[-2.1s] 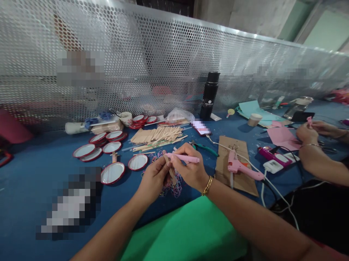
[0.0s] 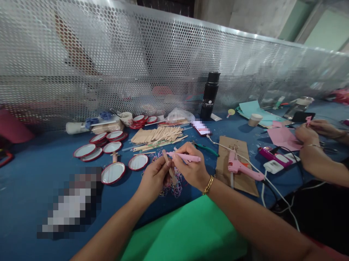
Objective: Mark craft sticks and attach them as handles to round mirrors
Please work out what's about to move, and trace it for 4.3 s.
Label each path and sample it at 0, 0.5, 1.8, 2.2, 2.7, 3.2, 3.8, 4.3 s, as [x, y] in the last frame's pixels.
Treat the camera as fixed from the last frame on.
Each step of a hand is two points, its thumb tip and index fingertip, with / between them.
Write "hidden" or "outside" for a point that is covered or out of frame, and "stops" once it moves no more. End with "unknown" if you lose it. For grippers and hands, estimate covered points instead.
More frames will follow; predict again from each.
right hand: [174, 155]/[177, 159] [174, 155]/[177, 159] [174, 155]/[177, 159] [174, 156]/[177, 159] [175, 154]/[177, 159] [177, 151]/[176, 152] [176, 154]/[178, 157] [175, 154]/[177, 158]

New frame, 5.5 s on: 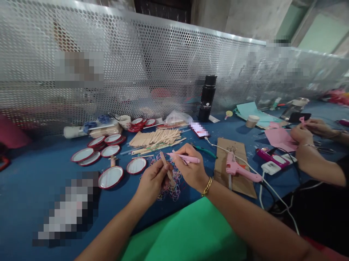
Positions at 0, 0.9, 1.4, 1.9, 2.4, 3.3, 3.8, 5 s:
left hand: [174, 163]/[172, 171] [174, 163]/[172, 171] [175, 164]/[174, 175] [171, 161]/[170, 170] [166, 167]/[167, 177] [166, 167]/[166, 175] stops
right hand: [174, 156]/[176, 160] [173, 155]/[175, 160] [175, 155]/[171, 155] [173, 155]/[170, 157] [172, 156]/[168, 155] [172, 158]/[170, 157] [172, 158]/[170, 159] [172, 158]/[171, 159]

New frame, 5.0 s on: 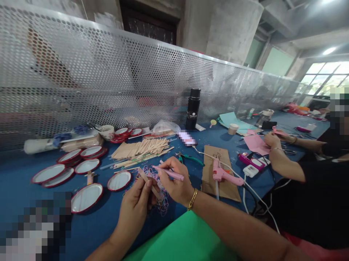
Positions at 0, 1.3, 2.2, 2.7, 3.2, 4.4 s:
pink marker pen: [168, 173] [169, 172] [168, 173] [166, 178] [163, 180] [164, 176]
right hand: [160, 170]/[160, 171] [161, 170]/[160, 172] [160, 169]/[160, 173] [159, 175]/[159, 178] [155, 177]/[156, 181] [156, 173]/[157, 177]

